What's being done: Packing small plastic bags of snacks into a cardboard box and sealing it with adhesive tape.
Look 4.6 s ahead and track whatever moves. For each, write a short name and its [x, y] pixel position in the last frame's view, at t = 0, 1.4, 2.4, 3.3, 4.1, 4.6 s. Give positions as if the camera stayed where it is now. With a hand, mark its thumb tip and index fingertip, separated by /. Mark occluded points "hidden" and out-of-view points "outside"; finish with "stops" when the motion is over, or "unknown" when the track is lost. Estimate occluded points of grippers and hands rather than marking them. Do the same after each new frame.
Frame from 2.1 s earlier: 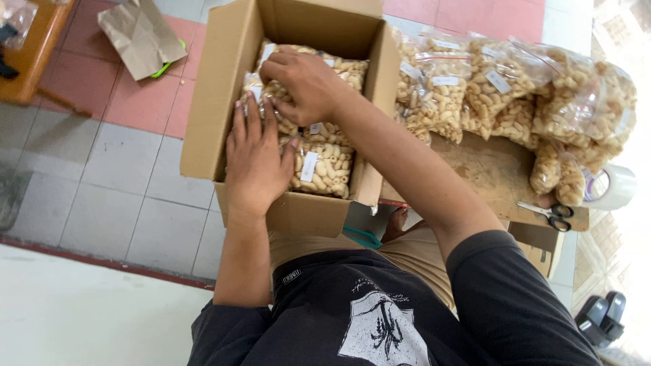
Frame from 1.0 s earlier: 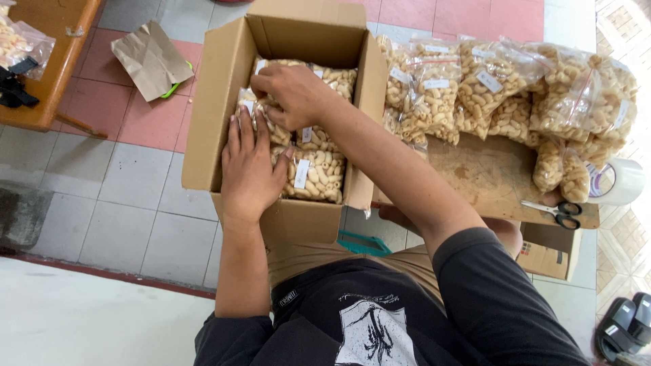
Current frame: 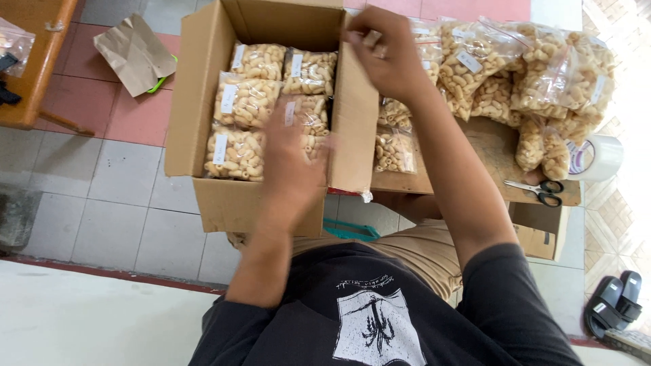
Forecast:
small labeled snack bag: [429, 67] [419, 80] [413, 149] [420, 164] [423, 163] [430, 168]
left hand: [331, 135]/[304, 99] [393, 153]/[380, 124] [412, 148]/[412, 155] [417, 158]/[417, 140] [430, 167]/[417, 148] [431, 177]/[396, 129]
right hand: [350, 32]/[347, 38] [411, 101]/[448, 86] [412, 175]/[417, 138] [434, 158]/[441, 144] [459, 142]/[497, 120] [448, 168]/[440, 146]

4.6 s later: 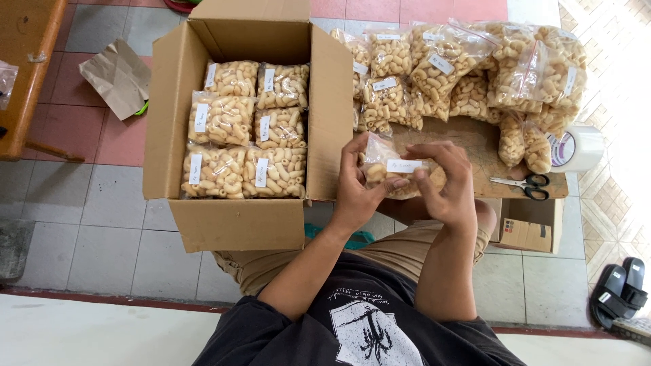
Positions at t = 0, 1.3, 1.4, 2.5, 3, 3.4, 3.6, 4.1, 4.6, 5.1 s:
small labeled snack bag: [402, 173] [400, 164] [400, 165] [396, 155] [398, 156] [396, 145] [383, 134] [289, 76] [220, 72] [213, 80]
left hand: [403, 182]/[365, 137] [409, 184]/[382, 146] [406, 182]/[381, 144] [397, 168]/[380, 145] [395, 163]/[380, 147] [396, 159]/[376, 141] [384, 152]/[362, 134] [249, 122]/[219, 88] [251, 145]/[219, 105] [255, 139]/[219, 102]
right hand: [416, 172]/[408, 150] [410, 178]/[427, 132] [406, 177]/[420, 134] [403, 155]/[411, 145] [404, 158]/[412, 146] [398, 162]/[409, 142] [386, 145]/[395, 129] [290, 74]/[301, 45] [199, 58]/[200, 41] [194, 80]/[185, 54]

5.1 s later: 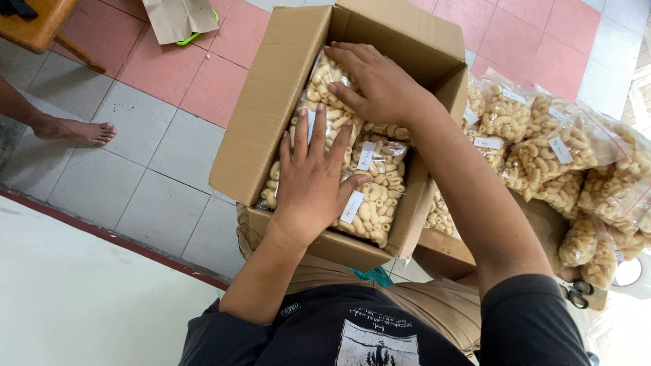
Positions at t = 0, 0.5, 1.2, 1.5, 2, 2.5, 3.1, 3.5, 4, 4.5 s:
small labeled snack bag: [334, 83] [331, 83] [349, 84] stops
small labeled snack bag: [488, 153] [488, 153] [488, 153] [488, 153] [486, 163] [491, 207] [504, 229] [499, 229] [508, 259] [517, 268]
left hand: [368, 176]/[347, 121] [366, 172]/[348, 120] [481, 255]/[486, 190] [524, 297]/[516, 247] [493, 275]/[486, 239] [498, 273]/[484, 234] [446, 248]/[462, 219] [483, 254]/[479, 232] [525, 276]/[507, 259] [533, 277]/[524, 273]
right hand: [329, 87]/[325, 49] [327, 92]/[321, 46] [542, 151]/[549, 105] [565, 195]/[579, 171] [490, 179]/[519, 168] [485, 229]/[500, 219] [489, 247]/[513, 240] [493, 242]/[520, 234] [490, 272]/[509, 249] [522, 271]/[517, 268]

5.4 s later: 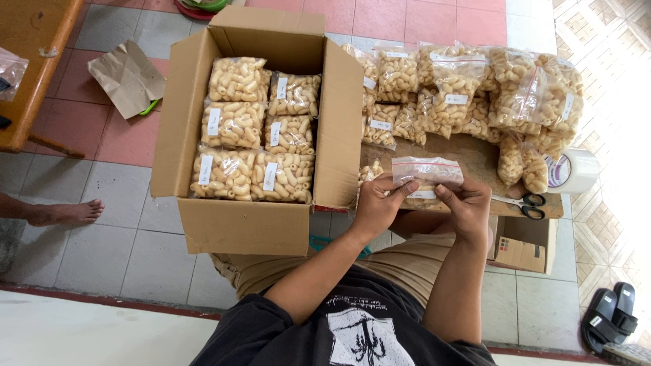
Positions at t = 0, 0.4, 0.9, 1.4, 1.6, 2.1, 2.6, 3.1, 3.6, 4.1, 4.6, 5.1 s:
small labeled snack bag: [425, 183] [423, 187] [417, 179] [418, 178] [415, 181] [407, 192] [403, 184] [422, 179] [421, 179] [416, 176] [425, 178] [417, 177]
left hand: [417, 183]/[419, 181] [417, 183]/[416, 176] [416, 177]/[415, 173] [425, 185]/[417, 171] [425, 192]/[412, 177] [423, 189]/[405, 159] [412, 177]/[391, 170] [421, 188]/[405, 166] [425, 192]/[412, 172] [417, 183]/[406, 165] [428, 194]/[416, 168] [421, 186]/[406, 172]
right hand: [434, 186]/[437, 183] [430, 183]/[434, 176] [421, 174]/[433, 161] [427, 173]/[460, 144] [453, 178]/[464, 173] [425, 182]/[422, 168] [404, 198]/[420, 166] [426, 188]/[448, 157] [457, 165]/[439, 183] [453, 165]/[433, 171] [463, 165]/[443, 184] [445, 163]/[436, 165]

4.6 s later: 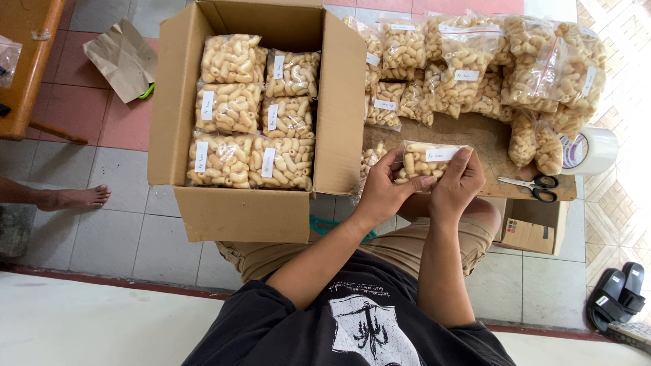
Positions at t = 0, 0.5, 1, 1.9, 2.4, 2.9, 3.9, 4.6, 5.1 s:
small labeled snack bag: [429, 164] [421, 163] [417, 159] [426, 131] [303, 97] [278, 113] stops
left hand: [431, 181]/[420, 154] [425, 173]/[410, 157] [418, 168]/[404, 149] [406, 183]/[372, 127] [277, 152]/[245, 113] [274, 152]/[235, 110] [265, 149]/[251, 113] [268, 149]/[239, 110] [269, 150]/[243, 116]
right hand: [470, 149]/[449, 169] [451, 148]/[441, 150] [449, 150]/[436, 150] [445, 131]/[453, 108] [300, 83]/[295, 69] [258, 97]/[261, 89] [258, 128]/[254, 84] [255, 130]/[246, 87] [258, 127]/[249, 95]

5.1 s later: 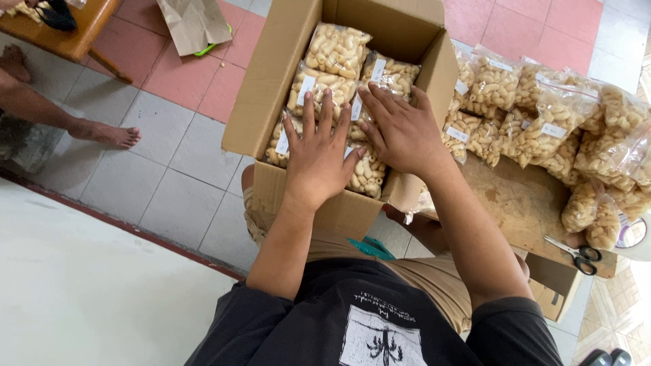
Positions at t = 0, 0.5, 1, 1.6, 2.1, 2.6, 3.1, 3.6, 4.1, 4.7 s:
small labeled snack bag: [459, 134] [459, 134] [459, 134] [459, 134] [459, 134] [464, 135] [465, 167] [527, 214] [509, 199] [525, 225]
left hand: [363, 149]/[348, 109] [362, 150]/[348, 109] [364, 151]/[350, 110] [366, 151]/[355, 114] [498, 233]/[500, 185] [480, 212]/[460, 163] [488, 218]/[470, 174] [506, 218]/[477, 188] [490, 206]/[474, 186] [508, 237]/[469, 178]
right hand: [361, 125]/[360, 91] [360, 126]/[358, 90] [361, 130]/[364, 90] [370, 124]/[375, 96] [493, 163]/[503, 152] [456, 164]/[470, 151] [494, 170]/[495, 165] [571, 231]/[580, 229] [533, 225]/[550, 186] [531, 230]/[537, 234]

